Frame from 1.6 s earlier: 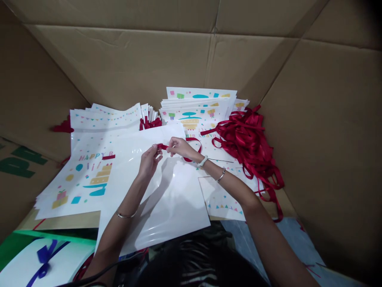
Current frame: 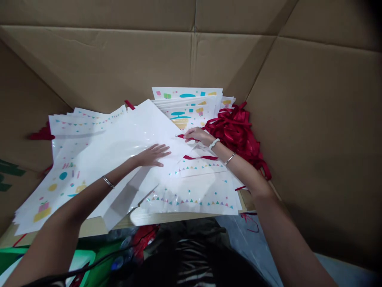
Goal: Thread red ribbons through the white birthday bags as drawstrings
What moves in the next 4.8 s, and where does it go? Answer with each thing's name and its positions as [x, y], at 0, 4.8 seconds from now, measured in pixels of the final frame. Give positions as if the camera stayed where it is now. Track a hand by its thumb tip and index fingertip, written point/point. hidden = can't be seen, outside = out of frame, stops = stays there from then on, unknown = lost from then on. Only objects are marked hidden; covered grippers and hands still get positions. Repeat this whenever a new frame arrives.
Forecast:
red drawstring ribbon: [192, 147] [196, 158]
left hand: [164, 165]/[170, 153] [179, 153]/[179, 153]

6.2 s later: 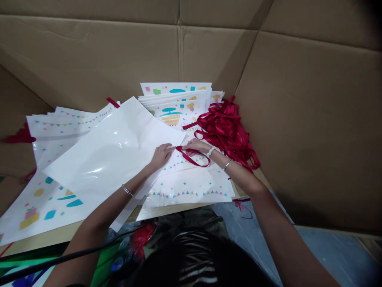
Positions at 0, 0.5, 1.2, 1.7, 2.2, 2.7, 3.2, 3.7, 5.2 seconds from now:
white glossy birthday bag: [113, 155] [112, 156] [111, 156] [110, 157] [110, 157] [111, 158] [114, 167] [124, 174] [128, 187]
red drawstring ribbon: [192, 156] [189, 156] [192, 151] [194, 151] [192, 153] [186, 147] [187, 147] [197, 145] [185, 143]
left hand: [170, 153]/[175, 148] [169, 152]/[174, 147] [168, 152]/[174, 146] [168, 151]/[174, 146] [168, 152]/[174, 147] [169, 151]/[173, 146] [176, 151]/[180, 144] [184, 150]/[183, 140] unknown
right hand: [183, 144]/[186, 151] [198, 152]/[197, 161] [201, 144]/[201, 149] [211, 153]/[213, 153] [212, 156]/[212, 158] [193, 150]/[194, 150] [189, 149]/[191, 145] [203, 146]/[205, 142] [196, 141]/[194, 141]

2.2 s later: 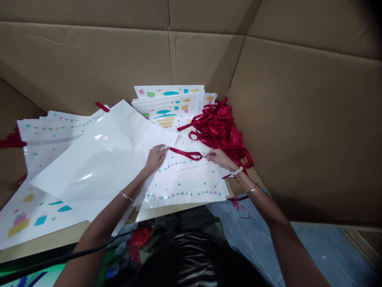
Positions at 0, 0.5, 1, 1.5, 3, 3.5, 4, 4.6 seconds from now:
white glossy birthday bag: [104, 159] [105, 160] [107, 170] [118, 176] [123, 189] [125, 189] [126, 190] [132, 189]
red drawstring ribbon: [187, 154] [181, 148] [181, 148] [191, 146] [180, 144] [179, 143] stops
left hand: [163, 153]/[169, 148] [164, 153]/[168, 148] [171, 153]/[175, 145] [179, 151]/[178, 141] unknown
right hand: [206, 157]/[207, 159] [187, 151]/[189, 151] [184, 150]/[186, 146] [198, 147]/[199, 143] [191, 142]/[189, 143] [191, 142]/[189, 144] [191, 143]/[189, 144] [179, 147]/[180, 137]

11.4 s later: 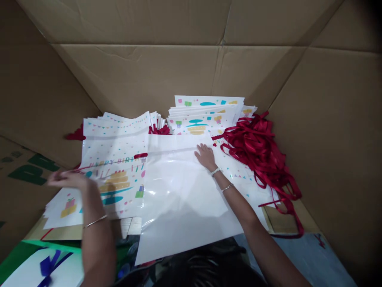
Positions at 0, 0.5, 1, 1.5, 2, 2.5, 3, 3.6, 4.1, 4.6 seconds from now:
right hand: [196, 152]/[198, 146] [196, 152]/[198, 146] [216, 144]/[213, 144] [215, 146]/[212, 146] [214, 147]/[212, 147] [214, 147]/[212, 147] [214, 147]/[212, 147] [207, 149]/[208, 145] [216, 145]/[213, 141] [222, 138]/[226, 135]

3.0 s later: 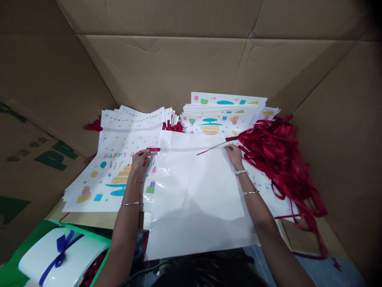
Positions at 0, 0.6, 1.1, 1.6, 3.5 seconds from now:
white glossy birthday bag: [199, 190] [198, 190] [191, 193] [193, 195] [199, 195]
thin metal threading rod: [212, 147] [212, 147] [212, 147] [212, 147] [199, 140]
red drawstring ribbon: hidden hidden hidden [243, 151] [145, 156]
left hand: [150, 150]/[149, 152] [147, 150]/[145, 152] [144, 149]/[143, 150] [177, 158]/[178, 157] [138, 127]/[144, 130]
right hand: [228, 149]/[225, 148] [220, 150]/[221, 145] [230, 146]/[227, 142] [238, 140]/[242, 137] [206, 129]/[202, 127]

